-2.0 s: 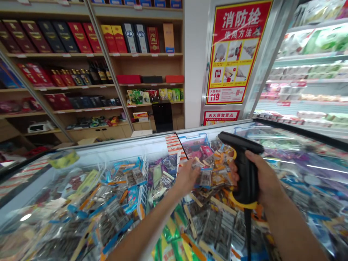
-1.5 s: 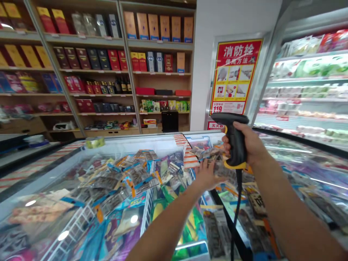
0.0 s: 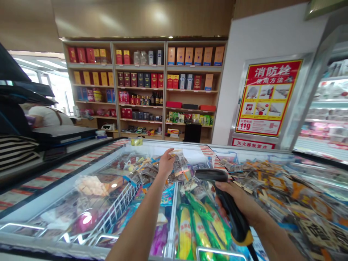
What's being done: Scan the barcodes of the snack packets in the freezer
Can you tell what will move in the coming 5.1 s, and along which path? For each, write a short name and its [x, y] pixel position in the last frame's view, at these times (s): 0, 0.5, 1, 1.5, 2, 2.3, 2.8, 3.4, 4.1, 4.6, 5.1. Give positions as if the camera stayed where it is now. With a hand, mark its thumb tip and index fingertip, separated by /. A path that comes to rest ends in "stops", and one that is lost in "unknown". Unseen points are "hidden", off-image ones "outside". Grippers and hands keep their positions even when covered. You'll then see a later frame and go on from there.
black and yellow barcode scanner: [227, 202] [232, 198] [233, 197] [246, 179] [283, 188] [294, 195] [262, 200] [254, 202] [277, 194] [294, 201] [294, 203]
small clear packet of dark snacks: hidden hidden hidden hidden hidden [247, 180] [207, 164] [204, 162] [176, 161] stops
left hand: [175, 158]/[174, 150] [177, 157]/[176, 153] [181, 166]/[177, 150] [174, 170]/[176, 155] [230, 185]/[231, 171] [254, 190]/[240, 178] [212, 174]/[202, 161] [208, 173]/[199, 160] [178, 167]/[171, 156] [231, 186]/[227, 170] [238, 196]/[238, 183]
right hand: [216, 183]/[214, 192] [222, 177]/[220, 188] [223, 176]/[218, 185] [241, 164]/[238, 172] [277, 172]/[276, 179] [287, 177]/[284, 184] [256, 180]/[251, 188] [245, 180]/[240, 189] [271, 177]/[269, 185] [286, 183]/[286, 191] [285, 183]/[284, 192]

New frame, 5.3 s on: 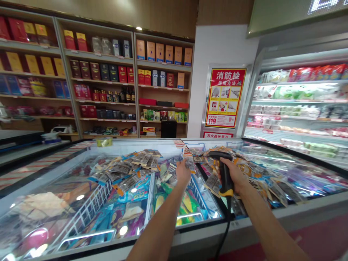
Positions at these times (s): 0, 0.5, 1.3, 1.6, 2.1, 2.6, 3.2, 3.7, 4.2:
black and yellow barcode scanner: [224, 172] [206, 186] [192, 182] [189, 182] [195, 174] [200, 171] [178, 162] [149, 160] [147, 161]
orange-edged snack packet: [189, 162] [167, 157] [155, 157] [153, 158] [146, 158] [139, 150] stops
left hand: [186, 170]/[186, 160] [167, 164]/[167, 154] [158, 165]/[158, 153] [156, 165]/[156, 153] [151, 165]/[152, 156] [168, 170]/[166, 162] [167, 158]/[170, 157] [150, 152]/[156, 160] [148, 156]/[152, 161]
right hand: [220, 160]/[219, 167] [200, 170]/[198, 178] [185, 167]/[182, 176] [182, 167]/[180, 176] [190, 160]/[189, 167] [196, 158]/[194, 165] [175, 151]/[174, 156] [169, 157]/[171, 161] [172, 155]/[177, 153]

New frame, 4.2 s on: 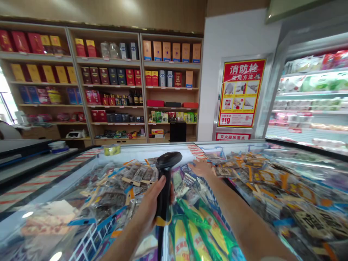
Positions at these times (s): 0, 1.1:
black and yellow barcode scanner: [165, 185] [160, 194]
right hand: [188, 165]/[194, 162] [206, 184]/[204, 186]

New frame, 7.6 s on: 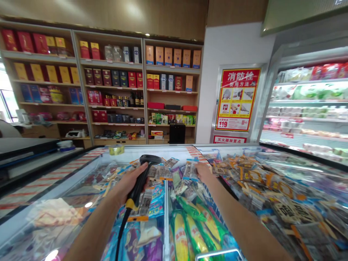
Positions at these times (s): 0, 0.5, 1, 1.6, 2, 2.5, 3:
black and yellow barcode scanner: [141, 180] [156, 178] [173, 194] [170, 192] [170, 193] [173, 195] [176, 199]
small clear packet of dark snacks: hidden hidden hidden hidden hidden [216, 165] [223, 168]
left hand: [148, 165]/[149, 177] [163, 164]/[163, 176] [180, 177]/[181, 191] [175, 175]/[179, 188] [176, 175]/[178, 188] [179, 178]/[182, 192] [184, 182]/[186, 196]

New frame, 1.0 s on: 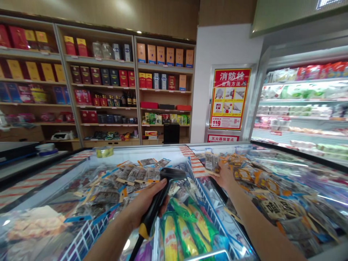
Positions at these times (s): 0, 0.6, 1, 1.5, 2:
small clear packet of dark snacks: hidden hidden hidden [207, 164] [214, 167]
left hand: [166, 179]/[168, 195] [162, 178]/[165, 191] [162, 178]/[164, 192] [166, 181]/[169, 195] [170, 185]/[173, 199]

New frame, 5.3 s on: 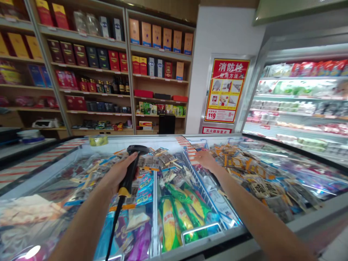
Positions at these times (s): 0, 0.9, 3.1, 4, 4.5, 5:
black and yellow barcode scanner: [131, 168] [152, 179] [175, 201] [175, 199] [181, 203] [182, 205]
clear snack packet with tan edges: hidden [203, 163] [210, 161] stops
left hand: [139, 155]/[139, 166] [160, 164]/[160, 176] [187, 187]/[183, 197] [186, 184]/[183, 200] [187, 186]/[188, 206] [189, 188]/[190, 208]
right hand: [193, 157]/[194, 157] [208, 152]/[208, 151] [212, 152]/[209, 153] stops

